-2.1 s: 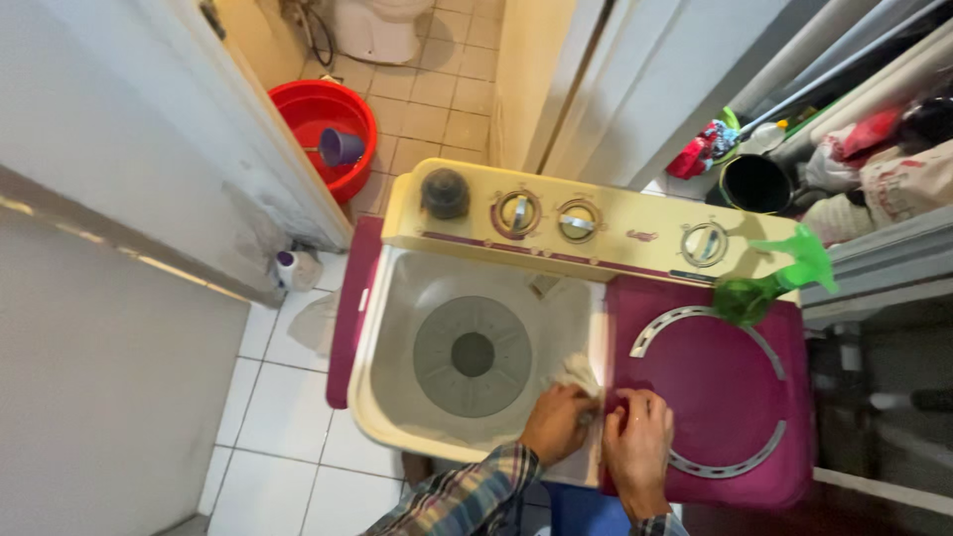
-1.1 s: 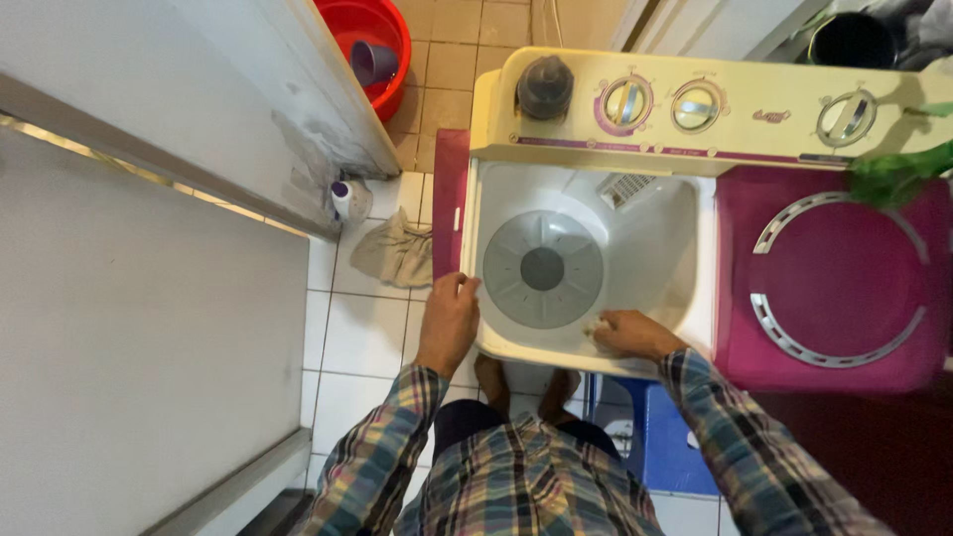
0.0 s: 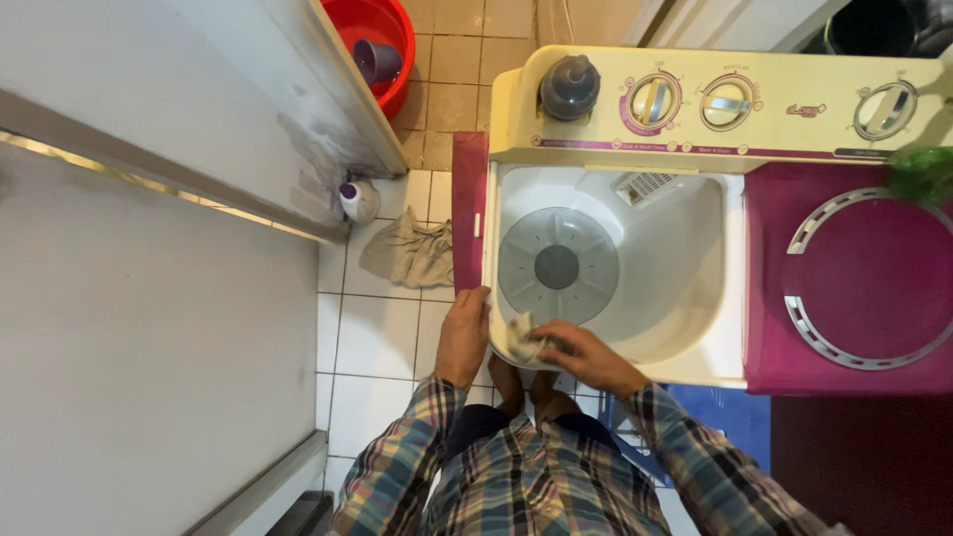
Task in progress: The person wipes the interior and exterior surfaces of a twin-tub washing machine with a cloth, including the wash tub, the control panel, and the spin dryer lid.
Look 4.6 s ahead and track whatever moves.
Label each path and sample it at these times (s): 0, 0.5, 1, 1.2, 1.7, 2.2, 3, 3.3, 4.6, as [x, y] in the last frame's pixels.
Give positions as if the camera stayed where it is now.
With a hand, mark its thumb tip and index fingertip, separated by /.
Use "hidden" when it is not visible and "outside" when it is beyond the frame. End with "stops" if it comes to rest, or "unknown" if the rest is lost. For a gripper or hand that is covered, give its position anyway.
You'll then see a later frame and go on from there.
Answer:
small off-white wiping cloth: [523, 337] [501, 313] [500, 279] [503, 219] [498, 270] [516, 208] [495, 262] [498, 243] [536, 278]
left hand: [484, 308]/[487, 290] [481, 301]/[481, 291] [487, 300]/[481, 283] [487, 301]/[481, 285] [485, 297]/[483, 286] [485, 297]/[483, 286] [487, 295]/[482, 283] [487, 293]/[484, 282] [524, 290]/[528, 272]
right hand: [539, 355]/[528, 337] [510, 335]/[506, 312] [500, 261]/[491, 254] [509, 201]/[496, 197] [503, 240]/[485, 239] [533, 195]/[526, 185] [495, 262]/[483, 256] [495, 250]/[489, 238] [542, 268]/[530, 265]

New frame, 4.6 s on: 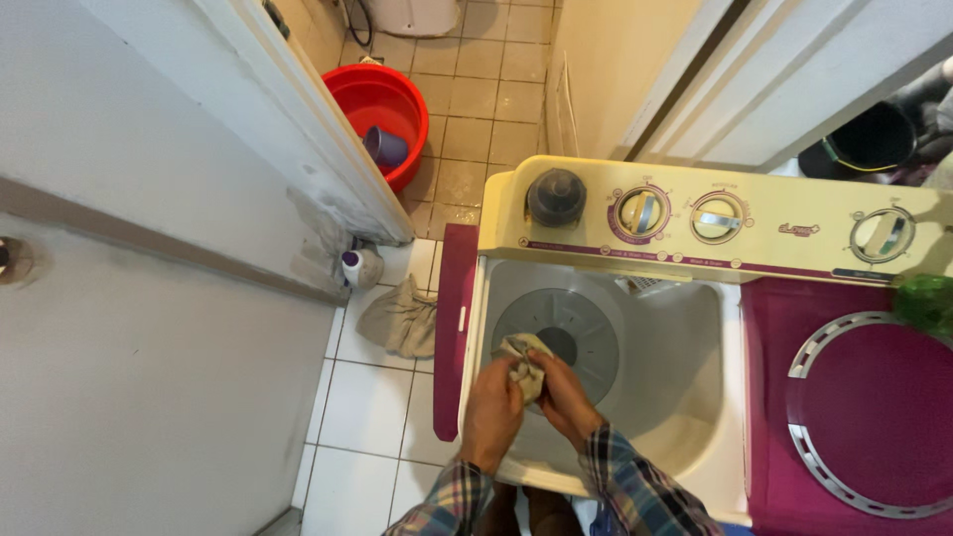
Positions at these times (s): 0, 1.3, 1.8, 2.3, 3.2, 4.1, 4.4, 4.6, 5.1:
small off-white wiping cloth: [526, 363] [494, 333] [492, 350] [490, 369] [492, 367] [500, 435] [526, 442] [582, 447] [514, 439]
left hand: [512, 378]/[516, 359] [460, 323]/[436, 308] [459, 320]/[434, 304] [459, 319]/[438, 306] [464, 325]/[434, 300] [481, 345]/[464, 305] [481, 348]/[465, 308] [481, 356]/[472, 314] [486, 369]/[486, 332]
right hand: [533, 351]/[521, 348] [482, 335]/[477, 319] [481, 295]/[474, 290] [478, 382]/[472, 365] [483, 362]/[474, 352] [503, 451]/[483, 446] [556, 459]/[539, 456] [599, 454]/[584, 455] [537, 454]/[515, 448]

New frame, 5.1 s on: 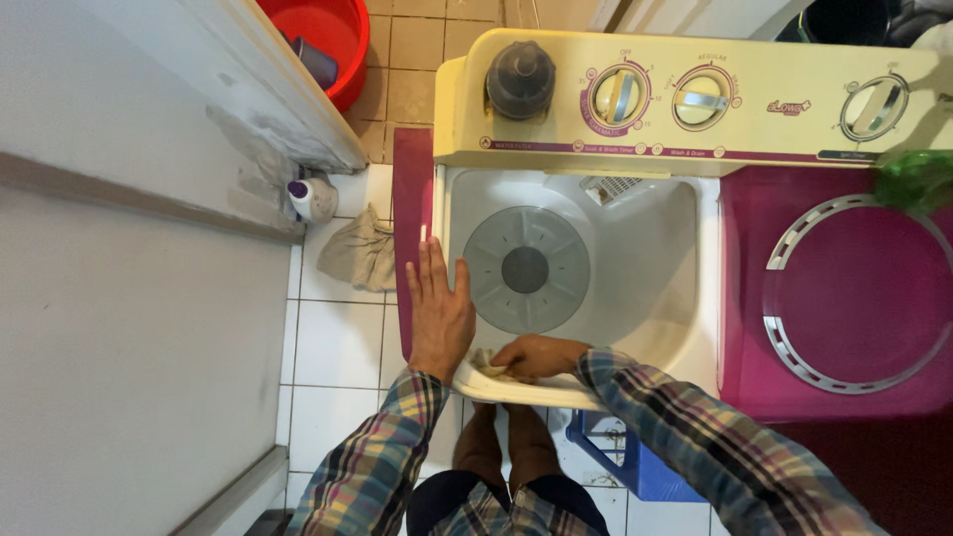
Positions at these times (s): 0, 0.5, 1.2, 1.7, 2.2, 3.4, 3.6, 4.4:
small off-white wiping cloth: [490, 363] [500, 364] [585, 376] [615, 366] [655, 308] [623, 268] [623, 240] [616, 223]
left hand: [459, 296]/[457, 257] [461, 299]/[459, 262] [571, 339]/[576, 331] [619, 371]/[603, 359] [662, 311]/[645, 302] [625, 270]/[619, 259] [631, 234]/[629, 252] [614, 235]/[618, 218]
right hand: [514, 376]/[491, 372] [517, 368]/[498, 365] [607, 377]/[591, 371] [665, 296]/[650, 283] [763, 253]/[749, 236] [756, 240]/[753, 214] [758, 241]/[755, 215] [751, 247]/[751, 219]

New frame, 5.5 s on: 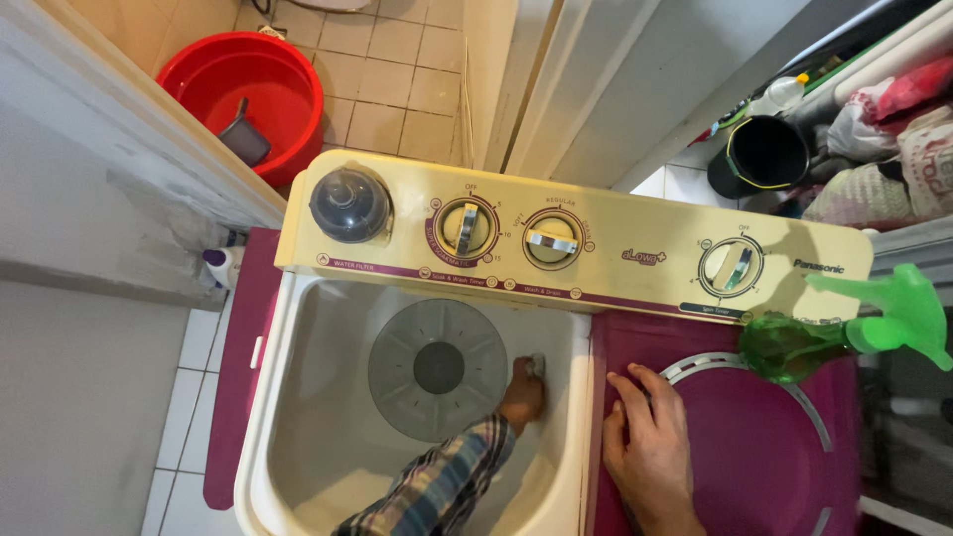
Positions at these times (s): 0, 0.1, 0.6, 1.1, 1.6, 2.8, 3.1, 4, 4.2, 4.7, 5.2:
small off-white wiping cloth: [536, 366] [538, 354] [552, 396] [541, 467] [493, 513] [423, 383] [450, 326] [396, 304] [383, 299] [354, 380] [364, 384]
left hand: [535, 375]/[531, 358] [538, 357]/[536, 345] [554, 410]/[550, 387] [528, 491]/[532, 468] [485, 520]/[494, 505] [376, 388]/[373, 355] [303, 345]/[292, 298] [289, 337]/[294, 279] [291, 338]/[297, 279] [299, 343]/[297, 283] [285, 363]/[276, 323]
right hand: [617, 409]/[616, 377] [617, 409]/[616, 377] [616, 414]/[617, 383] [621, 416]/[620, 384] [623, 419]/[623, 386] [436, 376]/[427, 365] [470, 333]/[459, 316] [408, 293]/[413, 282] [377, 311]/[374, 304] [330, 395]/[341, 371] [345, 388]/[350, 378]

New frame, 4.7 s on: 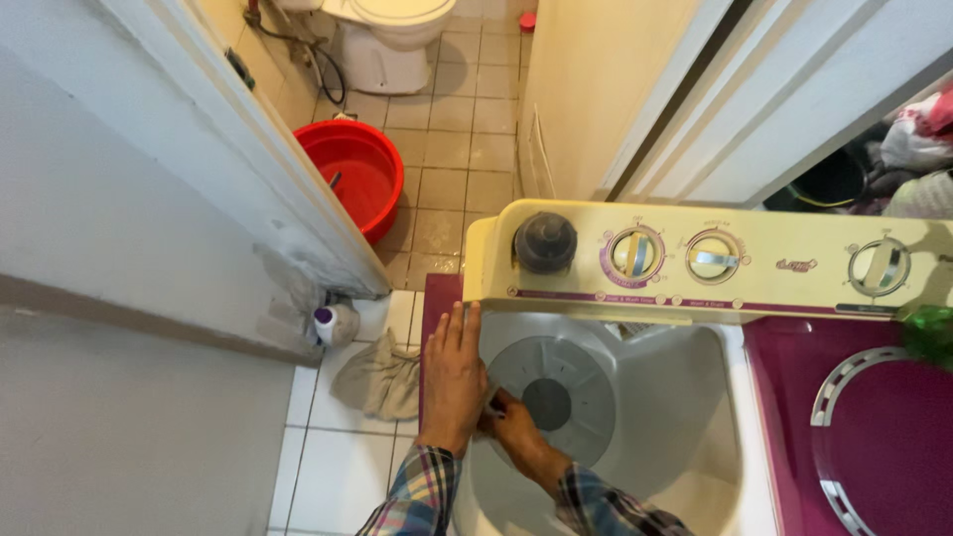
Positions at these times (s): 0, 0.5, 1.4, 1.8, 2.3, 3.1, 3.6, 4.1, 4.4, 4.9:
small off-white wiping cloth: [493, 402] [484, 413] hidden hidden [482, 396] [649, 339] [612, 321] [637, 324] [574, 326] [576, 289]
left hand: [473, 358]/[472, 303] [464, 376]/[452, 342] [458, 383]/[443, 351] [455, 384]/[440, 355] [461, 382]/[444, 352] [463, 400]/[444, 360] [466, 405]/[447, 362] [464, 405]/[446, 360] [460, 403]/[443, 360] [467, 398]/[447, 358]
right hand: [476, 416]/[478, 395] [469, 417]/[469, 409] [459, 447]/[453, 430] [467, 383]/[473, 364] [462, 397]/[465, 381] [647, 348]/[666, 331] [600, 321]/[631, 310] [621, 316]/[648, 311] [578, 328]/[582, 310] [566, 323]/[564, 299]

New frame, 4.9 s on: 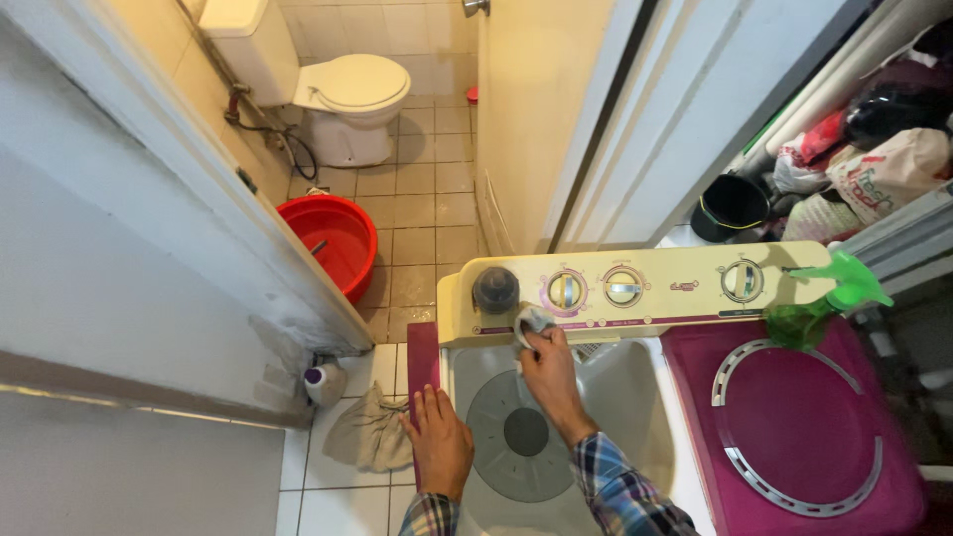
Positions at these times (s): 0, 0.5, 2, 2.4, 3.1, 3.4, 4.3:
small off-white wiping cloth: [533, 322] [496, 260] [532, 299] [518, 288] [509, 286] [507, 324] [465, 307]
left hand: [457, 421]/[437, 390] [484, 359]/[468, 322] [497, 309]/[474, 288] [486, 313]/[471, 287] [483, 314]/[468, 286] [468, 321]/[467, 284] [449, 319]/[455, 300]
right hand: [528, 350]/[525, 331] [502, 290]/[500, 266] [531, 303]/[533, 289] [503, 307]/[516, 286] [482, 308]/[517, 278] [491, 320]/[504, 313] [459, 336]/[463, 322]

